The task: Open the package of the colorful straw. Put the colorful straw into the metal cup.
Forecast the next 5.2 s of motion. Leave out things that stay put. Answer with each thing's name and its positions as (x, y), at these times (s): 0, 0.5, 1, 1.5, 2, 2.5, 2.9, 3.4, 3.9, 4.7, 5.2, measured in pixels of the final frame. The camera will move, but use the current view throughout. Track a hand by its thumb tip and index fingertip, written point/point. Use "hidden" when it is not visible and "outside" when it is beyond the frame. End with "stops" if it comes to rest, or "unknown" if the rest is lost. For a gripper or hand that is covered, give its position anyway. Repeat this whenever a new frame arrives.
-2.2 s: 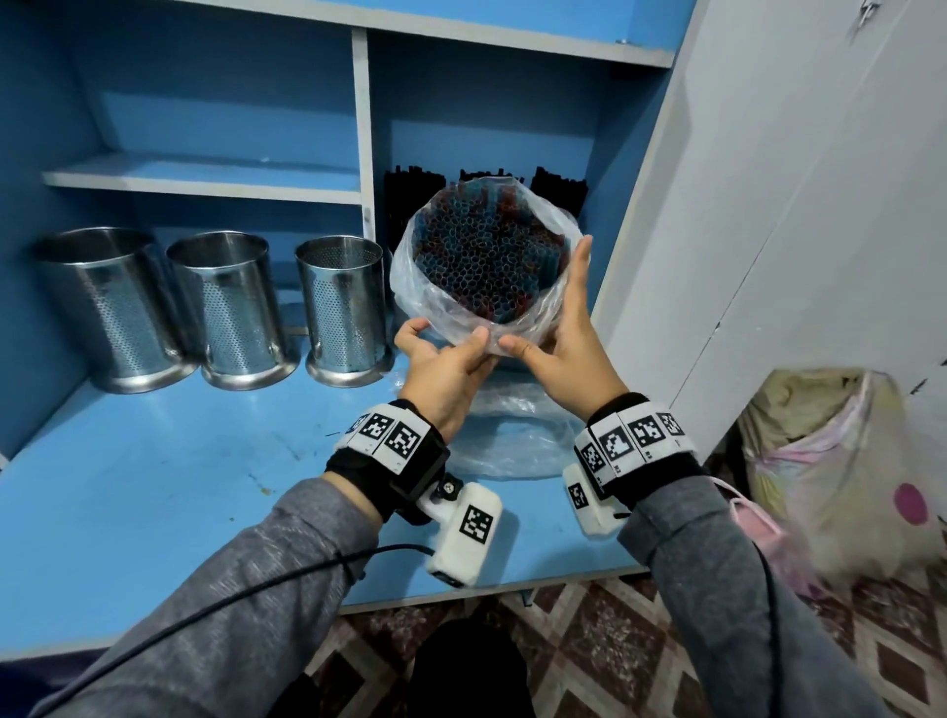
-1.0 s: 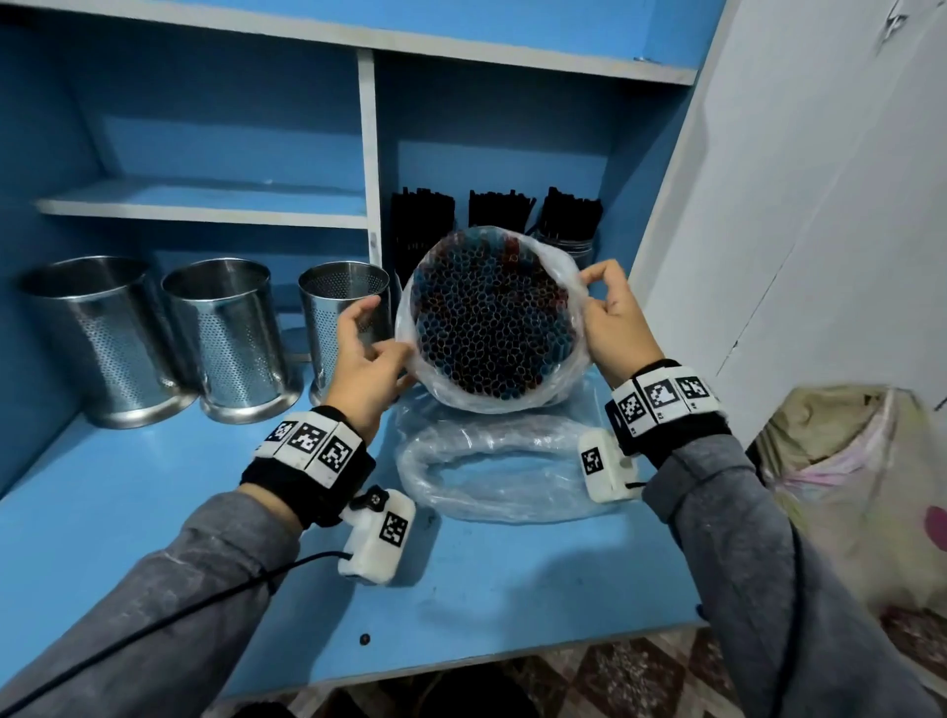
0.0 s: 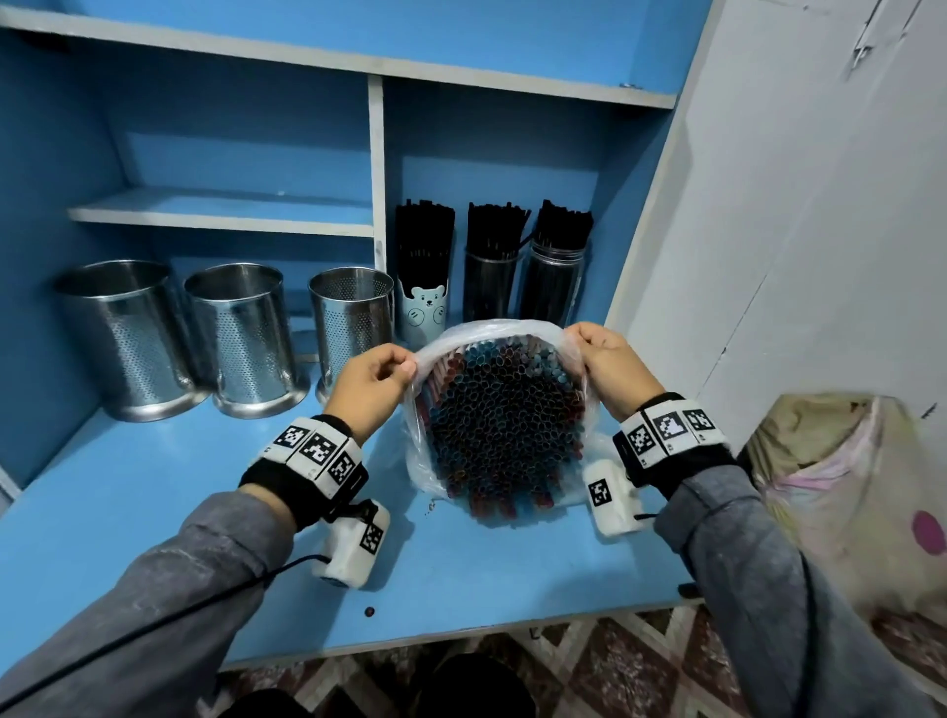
plastic bag of colorful straws: (500, 415) (504, 423) (504, 441) (506, 438) (509, 429) (519, 417) (497, 417) (496, 416) (497, 416) stops
perforated metal cup: (352, 329) (352, 329) (352, 329) (352, 329) (352, 329) (352, 329) (352, 329) (355, 344) (306, 398) (282, 405) (282, 405)
left hand: (411, 364)/(423, 368) (433, 362)/(443, 361) (431, 374)/(444, 372) (424, 404)/(445, 376) (419, 408)/(422, 399) (435, 367)/(443, 338) (413, 352)/(384, 315) (375, 310)/(317, 285) (316, 374)/(271, 325) (456, 397)/(408, 317) (488, 414)/(446, 357)
right hand: (566, 342)/(558, 349) (559, 356)/(559, 363) (556, 364)/(559, 375) (596, 400)/(592, 379) (603, 420)/(591, 408) (571, 350)/(568, 326) (484, 371)/(490, 340) (481, 374)/(487, 348) (485, 375)/(489, 351) (518, 408)/(513, 381) (527, 431)/(534, 380)

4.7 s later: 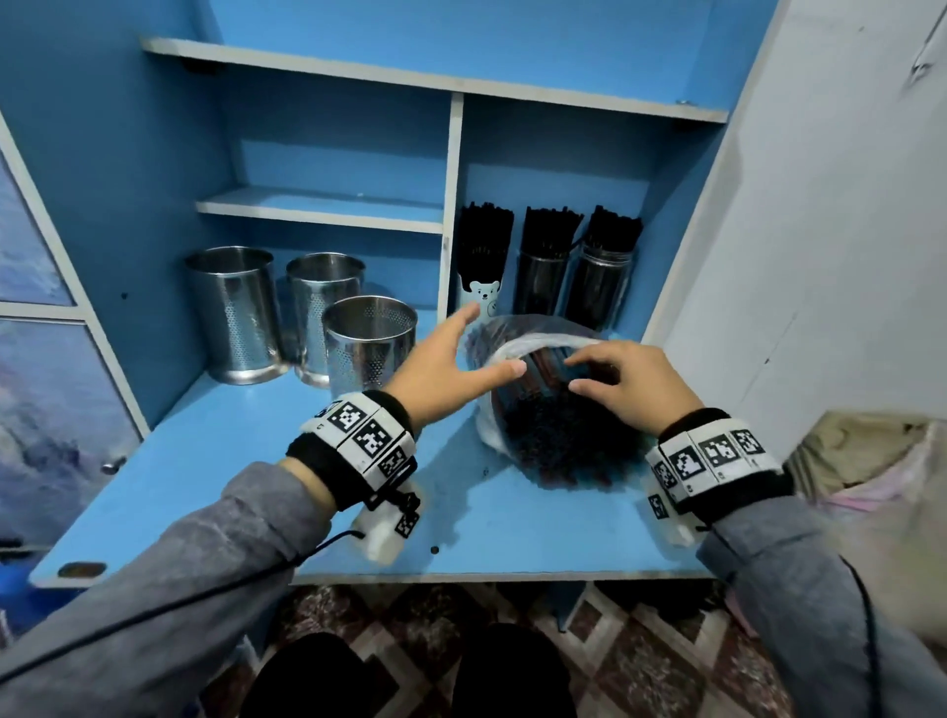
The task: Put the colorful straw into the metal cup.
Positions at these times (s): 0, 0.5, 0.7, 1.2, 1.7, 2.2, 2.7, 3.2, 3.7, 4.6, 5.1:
perforated metal cup: (368, 363) (368, 363) (368, 363) (368, 363) (368, 363) (368, 363) (368, 363) (368, 363) (368, 363) (398, 376) (401, 377)
small bunch of red and blue straws: hidden hidden hidden hidden (614, 400) (655, 380) (753, 317) (591, 287) (440, 387) (437, 247) (413, 307)
left hand: (522, 366)/(478, 300) (544, 389)/(504, 340) (539, 399)/(504, 345) (537, 396)/(505, 347) (532, 397)/(510, 347) (607, 411)/(594, 309) (711, 340)/(710, 349) (590, 330)/(578, 336) (480, 393)/(462, 413) (425, 354)/(364, 298) (425, 350)/(351, 292)
right hand: (571, 385)/(567, 362) (581, 402)/(588, 359) (584, 388)/(581, 370) (582, 411)/(600, 364) (588, 404)/(592, 377) (634, 384)/(631, 364) (752, 321)/(772, 257) (657, 209)/(651, 162) (426, 350)/(467, 255) (416, 222)/(430, 236) (446, 330)/(462, 310)

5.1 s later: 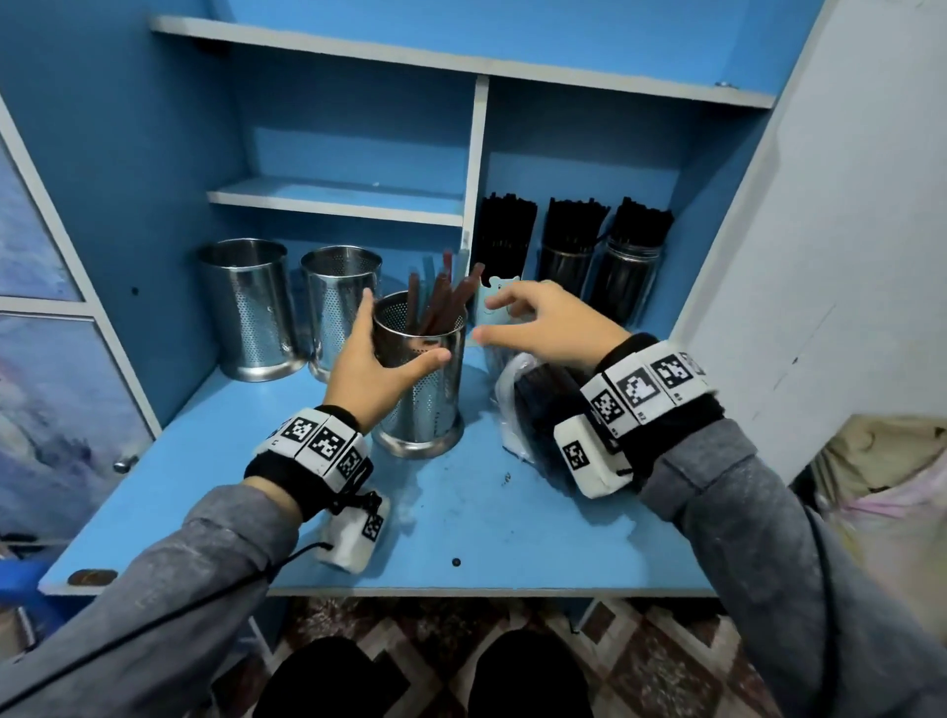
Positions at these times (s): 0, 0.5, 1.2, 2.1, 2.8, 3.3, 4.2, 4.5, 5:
plastic bag of colorful straws: (547, 415) (561, 409) (571, 405) (580, 408) (598, 419) stops
bunch of mostly blue straws: hidden hidden hidden (580, 364) (677, 366) (730, 244) (485, 385) (508, 319) (494, 225)
left hand: (447, 351)/(369, 288) (496, 384)/(466, 353) (582, 412)/(552, 340) (612, 427)/(560, 336) (722, 415)/(731, 346) (736, 309)/(771, 278) (511, 419)/(513, 404) (496, 380)/(461, 320) (463, 351)/(386, 281)
right hand: (470, 330)/(486, 309) (563, 368)/(573, 363) (602, 380)/(589, 365) (609, 390)/(598, 364) (707, 421)/(675, 391) (795, 225)/(795, 172) (448, 408)/(468, 298) (442, 347)/(443, 325) (447, 192)/(458, 202)

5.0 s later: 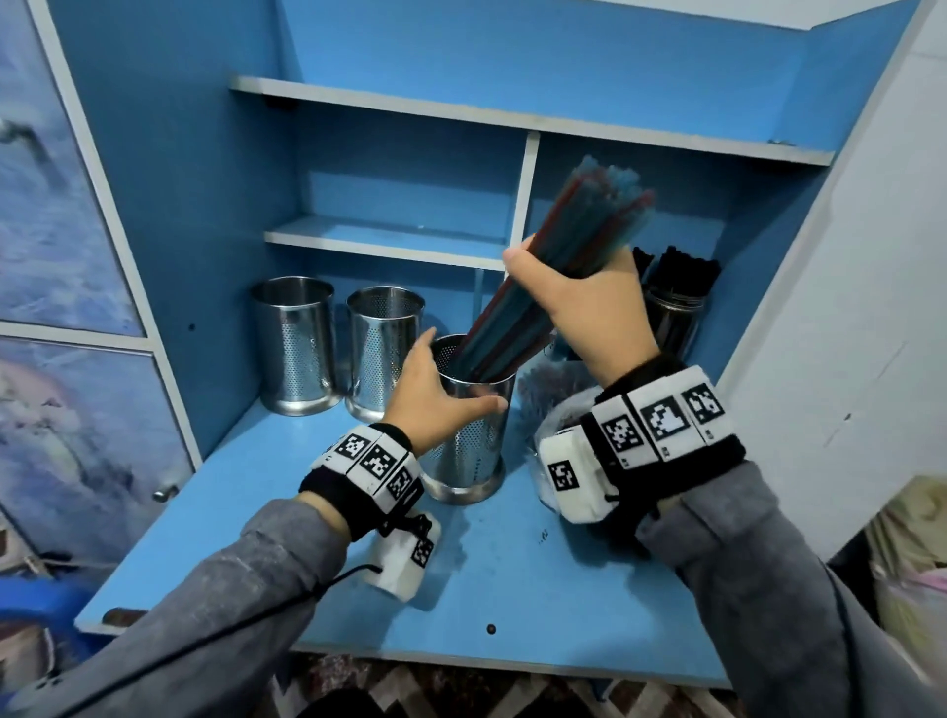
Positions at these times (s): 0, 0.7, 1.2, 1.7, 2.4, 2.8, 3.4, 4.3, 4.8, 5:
plastic bag of colorful straws: (580, 429) (580, 429) (580, 429) (648, 480) (628, 477) (628, 473) (638, 474) (622, 479) stops
bunch of mostly blue straws: (545, 278) (500, 334) stops
bunch of red and blue straws: hidden hidden hidden hidden hidden hidden (637, 426) (766, 403) (704, 334) (611, 369)
left hand: (505, 401)/(430, 325) (508, 405)/(450, 333) (506, 404)/(440, 332) (595, 435)/(576, 411) (600, 472)/(583, 403) (603, 470)/(585, 403) (629, 489)/(580, 403) (756, 439)/(774, 429) (746, 388)/(733, 373) (675, 385)/(670, 371)
right hand: (505, 251)/(516, 260) (459, 304)/(488, 251) (516, 299)/(510, 270) (646, 404)/(686, 441) (631, 450)/(620, 432) (647, 449)/(641, 429) (665, 463)/(658, 441) (893, 341)/(860, 387) (794, 296)/(834, 202) (660, 290)/(668, 183)

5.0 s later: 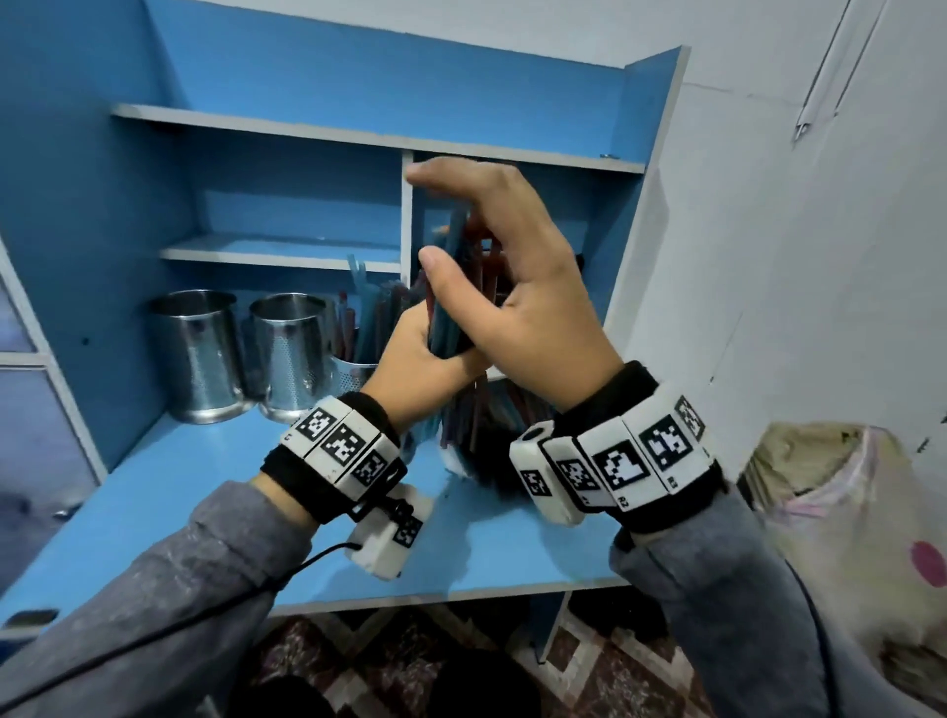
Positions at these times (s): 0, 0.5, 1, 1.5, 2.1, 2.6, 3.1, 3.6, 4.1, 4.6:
perforated metal cup: (352, 382) (352, 382) (352, 382) (352, 382) (369, 406) (372, 411) (370, 413) (372, 413) (371, 406) (367, 401)
bunch of red and blue straws: (459, 333) (377, 287) (401, 416) (412, 401) (447, 240) (400, 274) (369, 313) stops
left hand: (497, 337)/(495, 327) (424, 277)/(412, 254) (434, 435)/(431, 414) (431, 443)/(419, 433) (407, 373)/(319, 298) (397, 379)/(359, 330) (397, 379)/(363, 332) (398, 379)/(355, 327) (384, 372)/(332, 347) (467, 398)/(482, 388)
right hand: (441, 257)/(429, 184) (301, 169)/(256, 91) (353, 337)/(351, 322) (363, 433)/(370, 335) (416, 202)/(428, 197) (362, 242)/(387, 246) (328, 242)/(359, 164) (325, 255)/(328, 226) (502, 333)/(498, 347) (489, 405)/(493, 383)

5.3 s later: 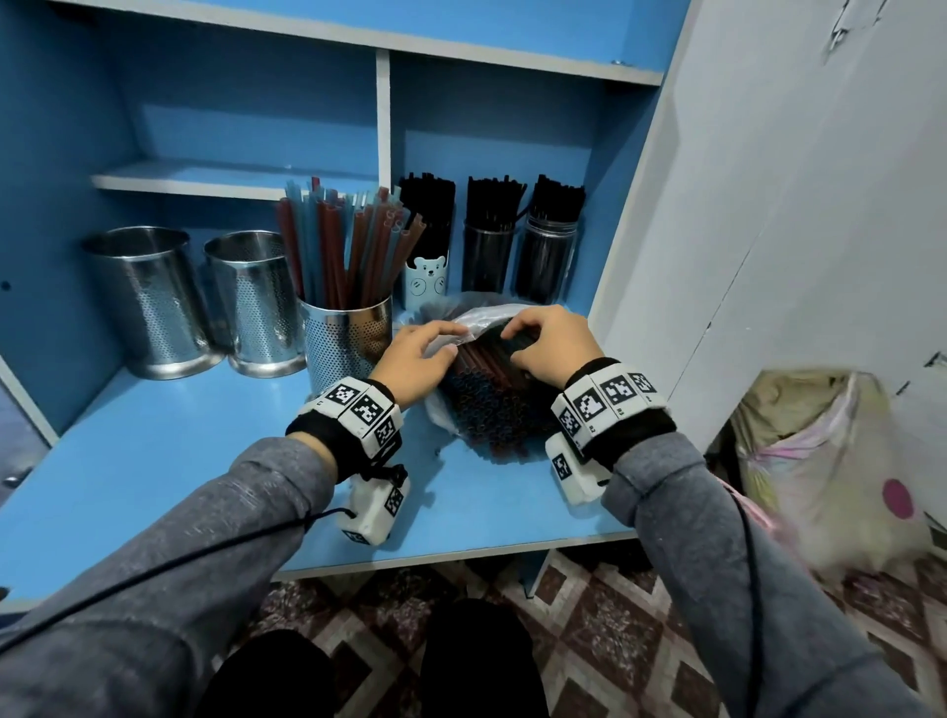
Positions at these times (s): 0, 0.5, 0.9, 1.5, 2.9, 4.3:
bunch of mostly blue straws: hidden (543, 342) (620, 341) (466, 274) (374, 194) (342, 252)
left hand: (455, 347)/(474, 332) (462, 346)/(473, 329) (616, 372)/(617, 322) (499, 328)/(483, 309) (379, 329)/(329, 276) (417, 318)/(396, 302)
right hand: (522, 356)/(501, 337) (561, 370)/(542, 352) (651, 367)/(616, 338) (468, 216)/(472, 118) (337, 164)/(357, 167) (472, 339)/(491, 345)

